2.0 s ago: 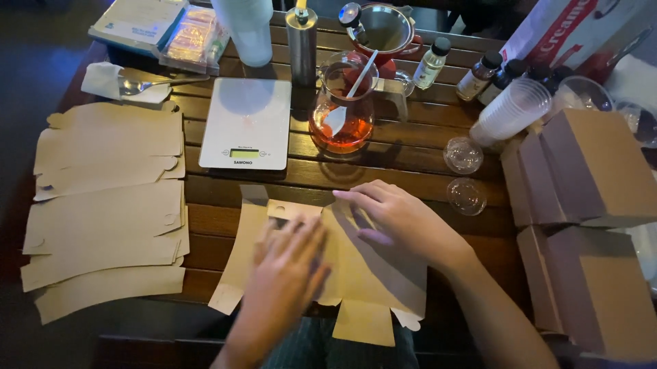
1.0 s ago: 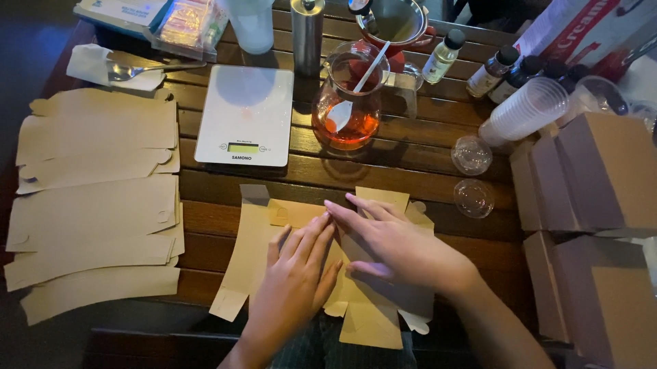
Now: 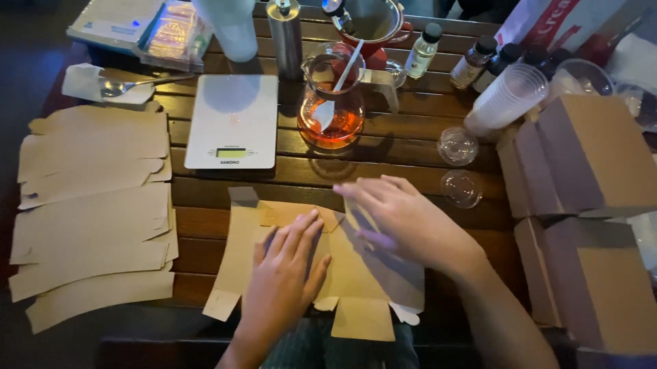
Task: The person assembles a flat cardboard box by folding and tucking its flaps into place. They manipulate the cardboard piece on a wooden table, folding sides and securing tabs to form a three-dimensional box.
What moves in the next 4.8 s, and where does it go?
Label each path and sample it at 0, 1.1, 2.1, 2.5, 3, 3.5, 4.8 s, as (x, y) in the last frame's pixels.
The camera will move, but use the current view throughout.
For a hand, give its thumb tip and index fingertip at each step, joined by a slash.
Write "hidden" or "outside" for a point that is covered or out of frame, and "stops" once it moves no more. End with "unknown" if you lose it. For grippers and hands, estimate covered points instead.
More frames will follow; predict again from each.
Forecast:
brown cardboard box blank: (326, 262) (308, 258) (306, 259) (309, 254) (308, 254) (307, 256) (344, 142)
left hand: (329, 258)/(322, 221) (332, 246)/(323, 209) (332, 244)/(338, 211) (330, 243)/(337, 211) (331, 243)/(337, 211) (331, 243)/(336, 211) (387, 224)/(372, 204)
right hand: (357, 238)/(335, 188) (336, 257)/(317, 207) (381, 258)/(374, 221) (388, 216)/(374, 176) (368, 241)/(365, 215) (382, 241)/(392, 227) (421, 178)/(414, 164)

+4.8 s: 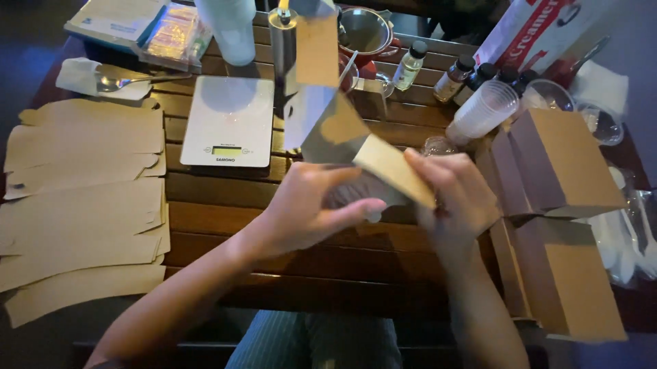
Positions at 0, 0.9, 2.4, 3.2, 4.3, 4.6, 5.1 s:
brown cardboard box blank: (344, 138) (303, 156) (309, 177) (310, 177) (316, 177) (316, 177) (327, 190)
left hand: (382, 210)/(367, 196) (361, 173)/(343, 157) (358, 181)/(338, 149) (364, 191)/(342, 149) (361, 217)/(343, 167) (362, 226)/(344, 172) (360, 205)/(358, 177)
right hand: (411, 173)/(405, 161) (369, 181)/(363, 153) (370, 184)/(387, 182) (370, 183)/(387, 183) (369, 186)/(384, 176) (372, 185)/(369, 172) (385, 193)/(366, 176)

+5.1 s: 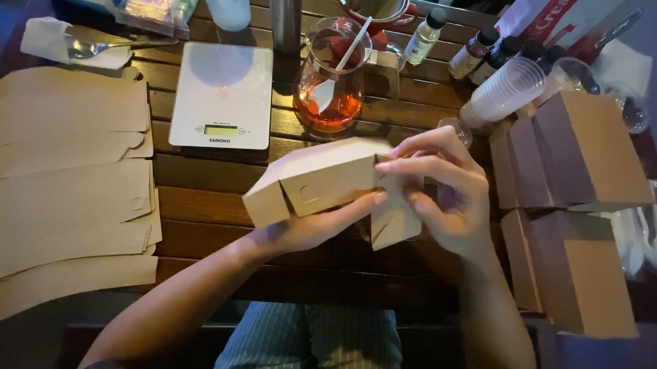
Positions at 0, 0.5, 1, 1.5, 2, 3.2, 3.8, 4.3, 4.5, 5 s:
brown cardboard box blank: (339, 182) (345, 173) (343, 167) (333, 158) (333, 165) (369, 169) (357, 193) (337, 190) (330, 188) (303, 208)
left hand: (377, 200)/(372, 168) (370, 188)/(372, 160) (366, 184)/(368, 155) (360, 168)/(366, 161) (364, 184)/(359, 158) (397, 244)/(394, 213) (395, 311)/(399, 219) (389, 232)/(401, 215) (383, 232)/(390, 193) (379, 221)/(404, 152)
right hand: (407, 189)/(384, 168) (412, 172)/(403, 173) (408, 169)/(397, 173) (392, 178)/(381, 172) (382, 190)/(376, 154) (458, 137)/(449, 89) (417, 132)/(391, 123) (412, 150)/(386, 107) (414, 173)/(373, 124) (391, 173)/(376, 150)

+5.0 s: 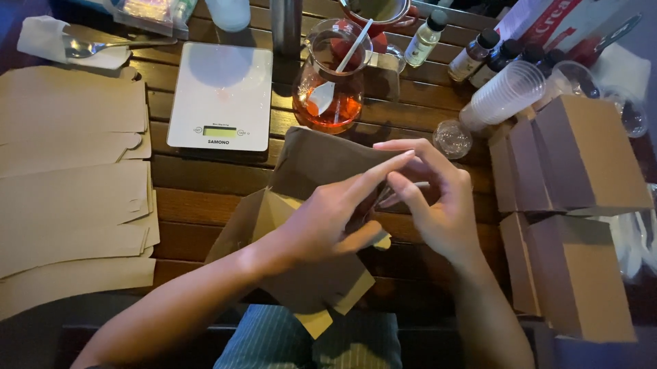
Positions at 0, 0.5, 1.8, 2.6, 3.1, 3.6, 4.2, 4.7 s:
brown cardboard box blank: (303, 210) (301, 210) (325, 193) (338, 186) (348, 185) (355, 182) (351, 187) (350, 226)
left hand: (379, 224)/(405, 155) (376, 228)/(395, 164) (345, 155)/(343, 145) (364, 183)/(365, 143) (366, 185)/(367, 148) (362, 183)/(367, 149) (364, 190)/(369, 162) (387, 220)/(398, 216)
right hand: (392, 175)/(377, 153) (409, 168)/(387, 145) (395, 224)/(378, 188) (383, 181)/(398, 175) (392, 177)/(410, 179) (394, 177)/(414, 161) (393, 185)/(410, 179) (389, 191)/(388, 182)

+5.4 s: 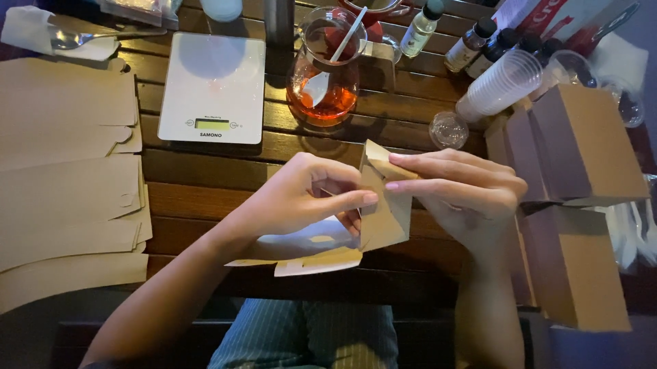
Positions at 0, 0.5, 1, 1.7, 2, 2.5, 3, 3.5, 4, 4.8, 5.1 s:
brown cardboard box blank: (349, 217) (350, 207) (347, 206) (330, 204) (322, 203) (351, 159) (330, 167) (326, 220) (317, 188) (319, 168) (329, 170)
left hand: (373, 204)/(373, 215) (370, 188)/(372, 195) (370, 192)/(365, 195) (378, 225)/(372, 218) (370, 222)/(362, 216) (261, 69)/(258, 87) (289, 135)/(292, 101) (316, 167)/(343, 149) (337, 132)/(330, 127) (364, 175)/(371, 158) (359, 170)/(355, 154)
right hand: (412, 183)/(391, 188) (401, 184)/(386, 177) (391, 187)/(388, 167) (391, 217)/(377, 185) (376, 231)/(385, 220) (422, 201)/(449, 206) (389, 260)/(398, 254) (371, 192)/(381, 142) (372, 184)/(360, 143) (370, 177)/(369, 140) (383, 166)/(418, 147)

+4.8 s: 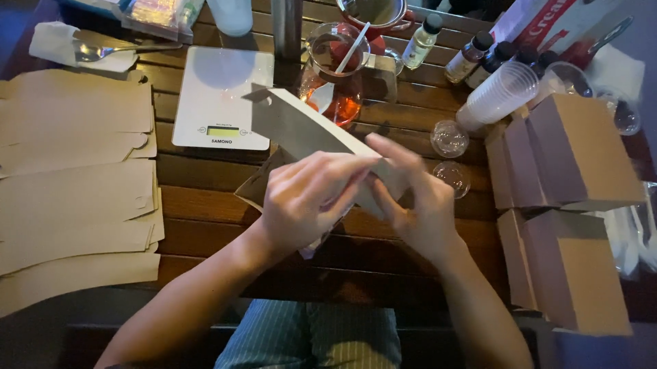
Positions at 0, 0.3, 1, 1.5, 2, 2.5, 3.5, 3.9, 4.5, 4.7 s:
brown cardboard box blank: (323, 169) (332, 171) (331, 155) (336, 159) (336, 156) (336, 156) (331, 174) (340, 175) (384, 176) (375, 164)
left hand: (365, 175)/(372, 159) (361, 172)/(357, 157) (368, 178)/(366, 174) (377, 192)/(373, 182) (378, 188)/(372, 176) (374, 185)/(372, 170) (381, 198)/(388, 176) (387, 208)/(403, 168) (329, 142)/(307, 111) (326, 138)/(322, 136)
right hand: (371, 178)/(370, 144) (384, 168)/(417, 151) (392, 177)/(401, 180) (390, 185)/(403, 190) (383, 183)/(398, 184) (375, 191)/(389, 178) (399, 182)/(415, 177) (411, 167)/(427, 171) (466, 134)/(484, 140) (442, 148)/(466, 130)

